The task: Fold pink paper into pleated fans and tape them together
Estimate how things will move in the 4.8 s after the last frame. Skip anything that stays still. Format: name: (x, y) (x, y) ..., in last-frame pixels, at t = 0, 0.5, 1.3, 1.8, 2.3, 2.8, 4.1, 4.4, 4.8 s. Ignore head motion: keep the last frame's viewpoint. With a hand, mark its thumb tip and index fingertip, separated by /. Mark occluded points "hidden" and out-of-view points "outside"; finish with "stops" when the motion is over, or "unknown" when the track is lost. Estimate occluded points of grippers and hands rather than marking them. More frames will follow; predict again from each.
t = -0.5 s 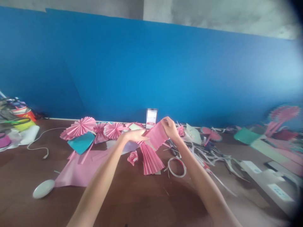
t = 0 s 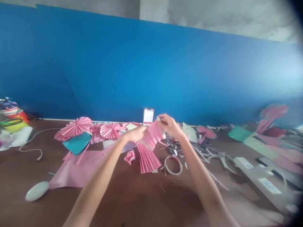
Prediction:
creased pink paper rectangle: (153, 135) (153, 138) (155, 137) (156, 137) (156, 140) (156, 136) (159, 131) (161, 132) (161, 134)
left hand: (150, 132)/(151, 133) (152, 132)/(151, 135) (154, 131)/(150, 135) (154, 132)/(154, 134) (153, 129)/(155, 130) (153, 131)/(154, 129) (150, 129)/(151, 130) (154, 135)/(152, 135) (152, 138)/(157, 128)
right hand: (159, 122)/(158, 119) (158, 124)/(157, 126) (162, 123)/(160, 127) (160, 123)/(157, 121) (159, 124)/(156, 126) (163, 123)/(159, 123) (168, 118)/(166, 114) (165, 118)/(164, 114) (165, 119)/(167, 118)

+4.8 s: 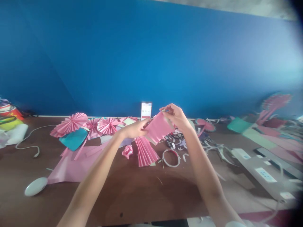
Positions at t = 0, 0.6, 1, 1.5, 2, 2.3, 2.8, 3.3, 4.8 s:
creased pink paper rectangle: (159, 128) (158, 133) (160, 135) (157, 132) (158, 133) (157, 135) (155, 135) (160, 128) (156, 131)
left hand: (150, 132)/(155, 122) (154, 131)/(156, 119) (158, 122)/(161, 122) (157, 120)/(159, 123) (157, 123)/(160, 122) (157, 122)/(160, 126) (157, 122)/(160, 125) (154, 126)/(155, 121) (155, 122)/(155, 125)
right hand: (163, 112)/(165, 112) (163, 117)/(160, 116) (167, 118)/(162, 119) (161, 113)/(158, 115) (158, 117)/(158, 119) (157, 120)/(157, 121) (156, 120)/(155, 121) (164, 113)/(165, 114) (160, 116)/(160, 118)

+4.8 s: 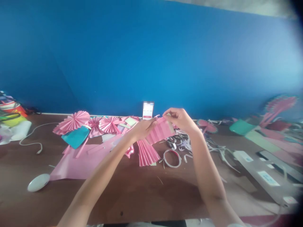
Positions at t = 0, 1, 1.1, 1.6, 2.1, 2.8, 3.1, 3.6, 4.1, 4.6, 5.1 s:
creased pink paper rectangle: (159, 131) (159, 132) (159, 132) (160, 134) (162, 132) (162, 129) (165, 125) (165, 124) (162, 121) (160, 128) (157, 130)
left hand: (157, 122)/(157, 125) (160, 123)/(156, 130) (159, 125)/(156, 132) (161, 126)/(157, 133) (158, 122)/(158, 128) (156, 120)/(152, 128) (157, 128)/(155, 125) (155, 128)/(156, 121) (156, 124)/(155, 122) (154, 120)/(158, 115) (155, 119)/(153, 121)
right hand: (163, 116)/(163, 117) (162, 121)/(161, 121) (161, 122)/(160, 122) (163, 121)/(160, 122) (168, 115)/(167, 116) (170, 113)/(170, 114) (172, 111)/(172, 111) (172, 111)/(171, 111) (160, 121)/(157, 122) (161, 119)/(158, 119) (159, 120)/(156, 122)

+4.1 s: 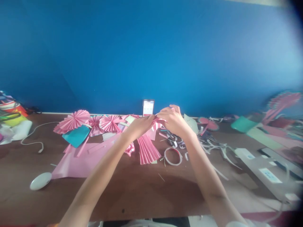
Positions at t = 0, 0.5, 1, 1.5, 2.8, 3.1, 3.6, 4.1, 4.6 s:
creased pink paper rectangle: (162, 120) (160, 126) (157, 129) (156, 130) (153, 127) (154, 123) (157, 125) (157, 123) (158, 126)
left hand: (155, 123)/(154, 121) (153, 119)/(157, 113) (154, 118)/(153, 119) (154, 119)/(155, 117) (138, 114)/(144, 113) (142, 112)/(144, 113) (151, 124)/(151, 126) (150, 121)/(154, 121) (159, 124)/(153, 124)
right hand: (159, 119)/(156, 120) (161, 117)/(157, 117) (158, 119)/(156, 121) (160, 120)/(155, 120) (163, 119)/(156, 117) (165, 113)/(161, 111) (162, 115)/(161, 104) (162, 112)/(161, 107) (160, 111)/(158, 109)

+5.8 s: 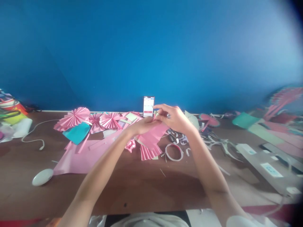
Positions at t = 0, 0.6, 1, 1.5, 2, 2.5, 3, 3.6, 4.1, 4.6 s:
right hand: (158, 116)/(152, 109) (160, 113)/(151, 111) (159, 114)/(153, 114) (160, 117)/(153, 115) (161, 118)/(154, 105) (160, 116)/(155, 109) (162, 114)/(153, 108) (162, 113)/(155, 109) (160, 113)/(154, 110) (160, 114)/(159, 115)

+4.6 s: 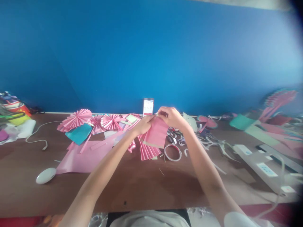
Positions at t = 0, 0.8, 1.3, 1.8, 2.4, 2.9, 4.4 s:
creased pink paper rectangle: (155, 132) (157, 127) (155, 130) (156, 129) (155, 129) (154, 130) (163, 121)
left hand: (156, 118)/(160, 121) (156, 125)/(156, 123) unknown
right hand: (159, 115)/(158, 116) (161, 113)/(159, 114) (159, 113)/(157, 114) (159, 113)/(157, 114) (159, 112)/(157, 113) (159, 113)/(156, 115) (169, 107)/(166, 107)

